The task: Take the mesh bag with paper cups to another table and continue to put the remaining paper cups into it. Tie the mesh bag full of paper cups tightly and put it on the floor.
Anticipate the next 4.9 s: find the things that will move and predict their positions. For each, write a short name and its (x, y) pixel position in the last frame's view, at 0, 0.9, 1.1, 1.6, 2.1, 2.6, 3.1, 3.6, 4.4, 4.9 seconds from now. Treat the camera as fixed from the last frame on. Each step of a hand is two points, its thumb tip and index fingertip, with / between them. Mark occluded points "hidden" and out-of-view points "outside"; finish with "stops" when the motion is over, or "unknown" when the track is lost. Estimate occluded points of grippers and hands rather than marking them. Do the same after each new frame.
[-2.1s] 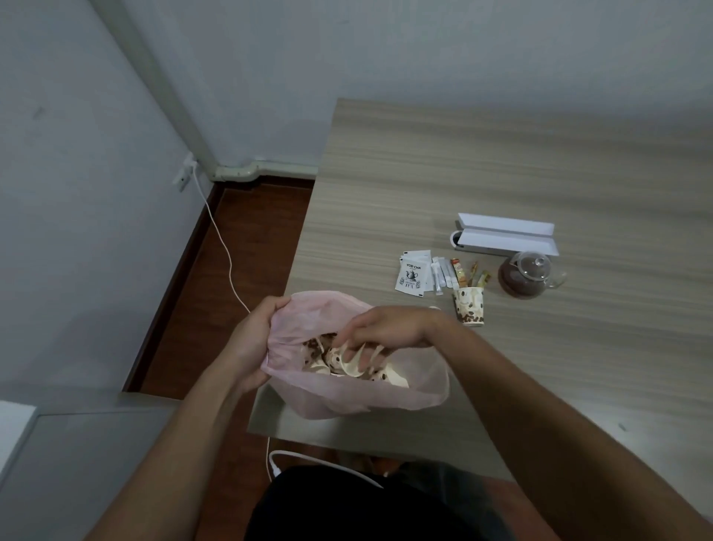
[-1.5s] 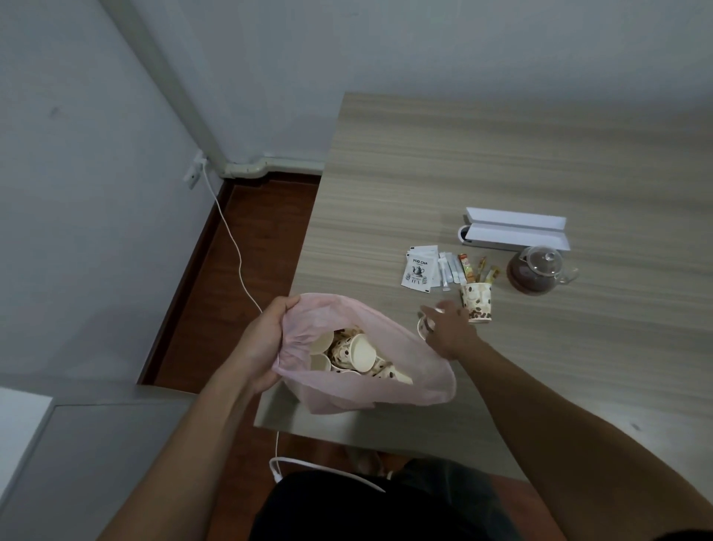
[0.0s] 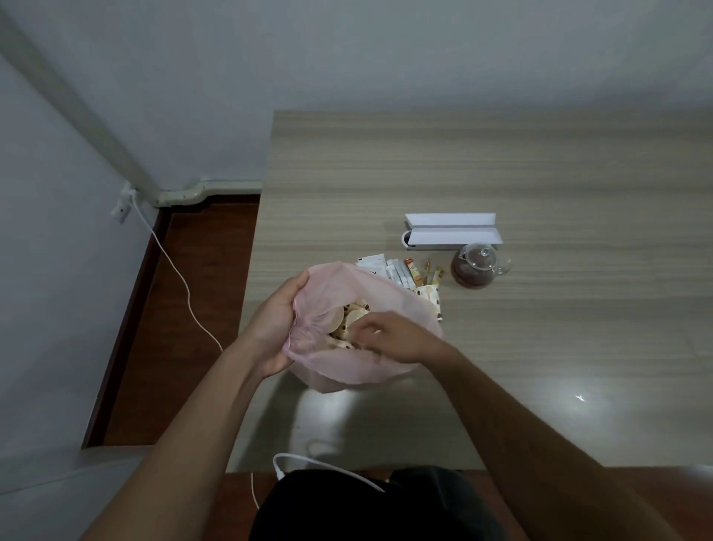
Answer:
pink mesh bag: (354, 327) (346, 320) (344, 322) (344, 330) (339, 343) (317, 323) (305, 322) (315, 324) (318, 340) (328, 356)
patterned paper cup: (429, 300) (424, 310) (424, 313) (374, 298) (335, 338) hidden hidden hidden hidden hidden
left hand: (309, 276)/(339, 287) (296, 270)/(324, 280) (299, 273)/(330, 286) (301, 268)/(335, 279) (283, 269)/(319, 278) (207, 284)/(215, 275) (191, 300)/(201, 280) (177, 297)/(204, 290) (272, 255)/(299, 247) (348, 295)/(346, 317)
right hand: (357, 336)/(352, 335) (424, 317)/(433, 305) (424, 309)/(437, 314) (385, 284)/(382, 308) (321, 304)/(334, 313) (368, 297)/(384, 304) (398, 298)/(412, 292) (424, 275)/(438, 287) (371, 249)/(368, 272) (340, 245)/(345, 232)

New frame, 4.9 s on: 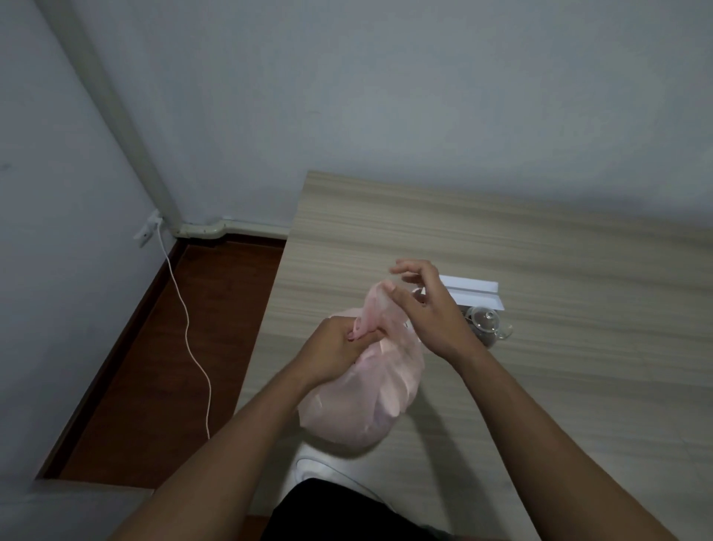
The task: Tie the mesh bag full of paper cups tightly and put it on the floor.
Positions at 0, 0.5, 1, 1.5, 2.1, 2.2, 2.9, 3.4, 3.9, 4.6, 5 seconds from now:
pink mesh bag: (362, 382) (366, 391) (377, 380) (383, 388) (370, 392) (371, 396) (375, 425) (367, 421) (368, 423) (370, 425) (364, 427)
left hand: (383, 330)/(379, 349) (389, 339)/(388, 326) (280, 320)/(308, 337) (307, 340)/(338, 351) (309, 297)/(335, 316) (319, 302)/(334, 330) (389, 332)/(362, 330) (358, 329)/(361, 348) (354, 333)/(359, 344) (369, 344)/(375, 346) (372, 345)/(375, 360)
right hand: (387, 284)/(390, 274) (409, 299)/(382, 302) (438, 304)/(440, 310) (430, 314)/(422, 304) (413, 314)/(392, 324) (408, 321)/(390, 325) (383, 356)/(372, 368) (378, 333)/(375, 369) (376, 339)/(384, 350) (385, 365)/(384, 388) (383, 405)/(384, 398)

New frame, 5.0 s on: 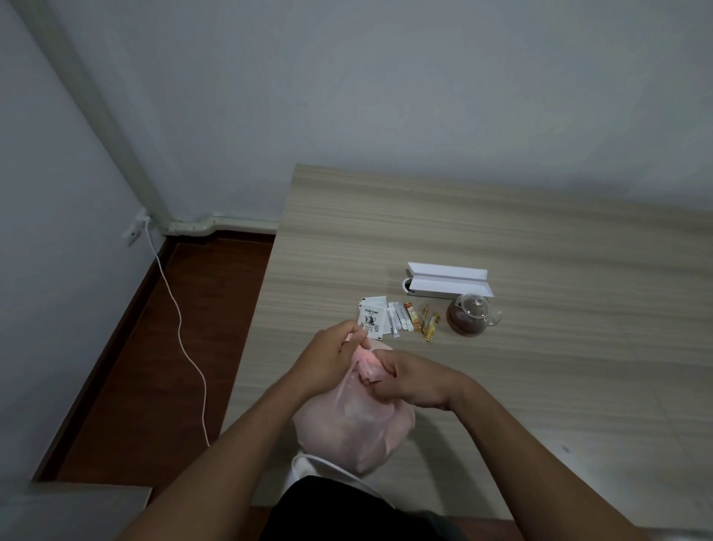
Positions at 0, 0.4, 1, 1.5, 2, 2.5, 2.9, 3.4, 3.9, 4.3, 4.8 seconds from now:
pink mesh bag: (354, 413) (359, 409) (362, 412) (355, 362) (376, 392) (378, 391) (376, 386) (372, 389) (373, 409) (367, 412) (375, 414)
left hand: (360, 332)/(364, 348) (358, 328)/(364, 343) (353, 327)/(366, 338) (326, 340)/(332, 331) (361, 329)/(355, 321) (354, 341)/(356, 344) (366, 346)/(362, 334) (358, 327)/(356, 329) (377, 343)/(364, 336) (374, 343)/(352, 350) (376, 359)/(364, 359)
right hand: (372, 390)/(373, 384) (369, 334)/(379, 371) (375, 338)/(384, 361) (395, 346)/(404, 371) (397, 311)/(392, 347) (393, 327)/(376, 325) (387, 326)/(380, 319) (385, 329)/(380, 320) (380, 343)/(374, 343) (374, 358)/(373, 347) (384, 339)/(380, 366)

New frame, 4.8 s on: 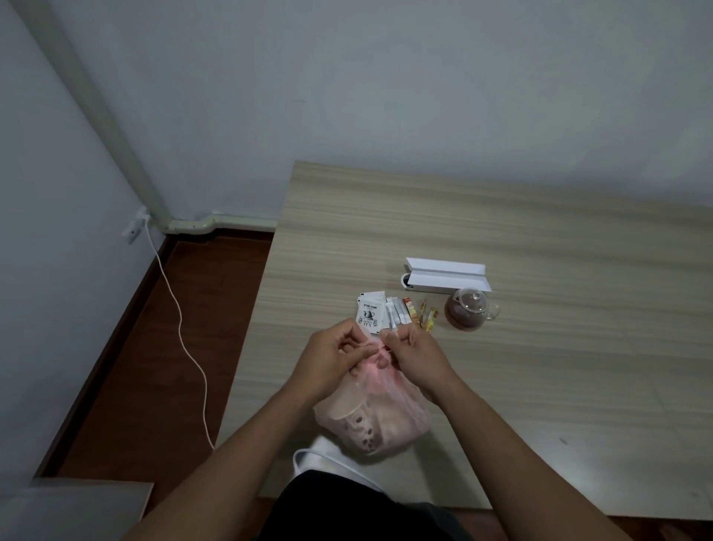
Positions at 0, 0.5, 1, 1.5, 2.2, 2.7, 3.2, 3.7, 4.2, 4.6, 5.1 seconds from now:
pink mesh bag: (372, 404) (373, 409) (367, 406) (369, 401) (364, 396) (385, 428) (358, 495) outside outside hidden hidden
left hand: (373, 350)/(361, 350) (376, 346)/(367, 345) (369, 350)/(364, 346) (357, 357)/(351, 358) (344, 383)/(344, 377) (361, 400)/(360, 397) (316, 484)/(317, 468) outside unknown
right hand: (382, 330)/(377, 357) (386, 336)/(381, 361) (382, 379)/(377, 374) (372, 350)/(382, 371) (380, 371)/(378, 389) (384, 370)/(378, 382) (342, 435)/(346, 455) outside unknown

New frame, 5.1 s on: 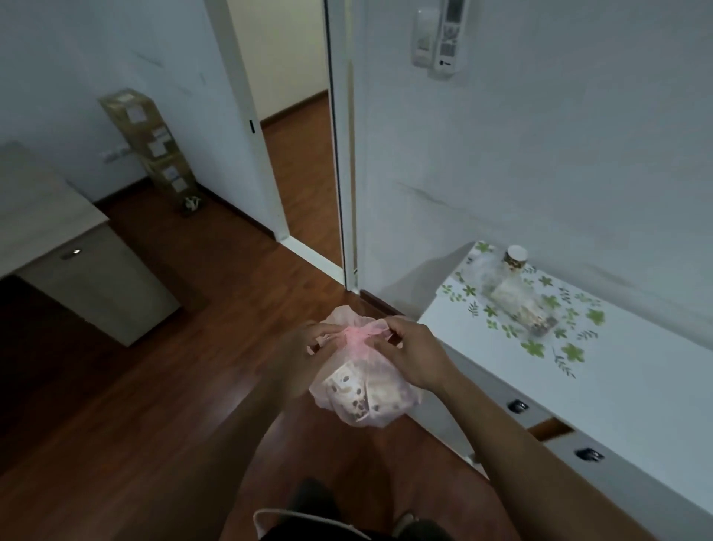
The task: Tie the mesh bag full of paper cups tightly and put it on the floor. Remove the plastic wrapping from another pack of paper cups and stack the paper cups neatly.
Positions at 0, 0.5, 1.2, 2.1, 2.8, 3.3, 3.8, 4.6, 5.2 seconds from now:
pink mesh bag: (363, 371) (352, 306) (349, 303) (356, 319) (366, 319) stops
clear plastic cup wrapping: (511, 297) (511, 297) (511, 297) (511, 297) (511, 297) (511, 297) (511, 297) (494, 295) (495, 280)
stack of patterned paper cups: (511, 296) (511, 296) (511, 296) (511, 296) (511, 296) (511, 296) (511, 296) (504, 300) (515, 275)
shorter stack of patterned paper cups: (537, 319) (537, 319) (537, 319) (537, 319) (537, 319) (537, 319) (537, 319) (522, 310) (531, 288)
left hand: (339, 339)/(346, 331) (320, 264)/(323, 267) (329, 250)/(333, 252) (353, 286)/(355, 288) (362, 275)/(366, 277) (358, 236)/(363, 241) (390, 234)/(397, 237) (482, 256)/(475, 270) (489, 269)/(507, 270)
right hand: (367, 337)/(373, 335) (347, 257)/(353, 257) (351, 255)/(360, 262) (366, 295)/(368, 297) (378, 285)/(380, 286) (376, 242)/(378, 245) (434, 244)/(437, 246) (508, 318)/(533, 299) (518, 296)/(540, 279)

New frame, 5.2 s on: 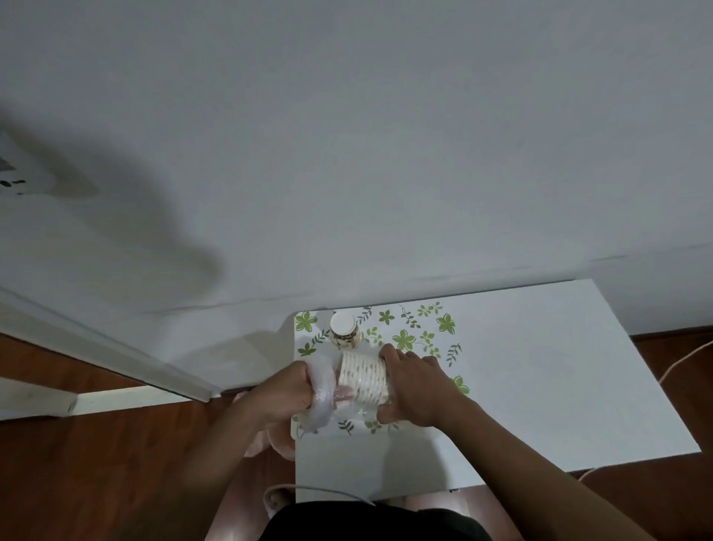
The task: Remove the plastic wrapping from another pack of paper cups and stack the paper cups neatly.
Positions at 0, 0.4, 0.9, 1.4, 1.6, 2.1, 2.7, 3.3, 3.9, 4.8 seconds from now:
clear plastic cup wrapping: (343, 387) (349, 383) (340, 386) (339, 376) (337, 376) (358, 371) (382, 342) (398, 318) (398, 324) (351, 344)
stack of patterned paper cups: (360, 377) (365, 375) (355, 373) (348, 370) (343, 372) (312, 355) (328, 344) (315, 311) (340, 331) hidden
shorter stack of patterned paper cups: (384, 382) (389, 381) (382, 380) (385, 371) (387, 371) (396, 370) (418, 348) (427, 334) (426, 350) (387, 341)
left hand: (329, 401)/(349, 394) (352, 387)/(350, 391) (323, 396)/(331, 375) (322, 382)/(330, 381) (315, 388)/(318, 388) (308, 347)/(306, 351) (325, 333)/(296, 338) (334, 322)/(327, 312) (352, 360)/(336, 326) (319, 348)/(330, 339)
right hand: (380, 411)/(386, 361) (372, 411)/(383, 357) (364, 408)/(374, 351) (376, 398)/(379, 343) (378, 397)/(380, 341) (390, 395)/(395, 345) (395, 367)/(414, 335) (402, 344)/(416, 328) (399, 354)/(412, 341) (375, 376)/(377, 324)

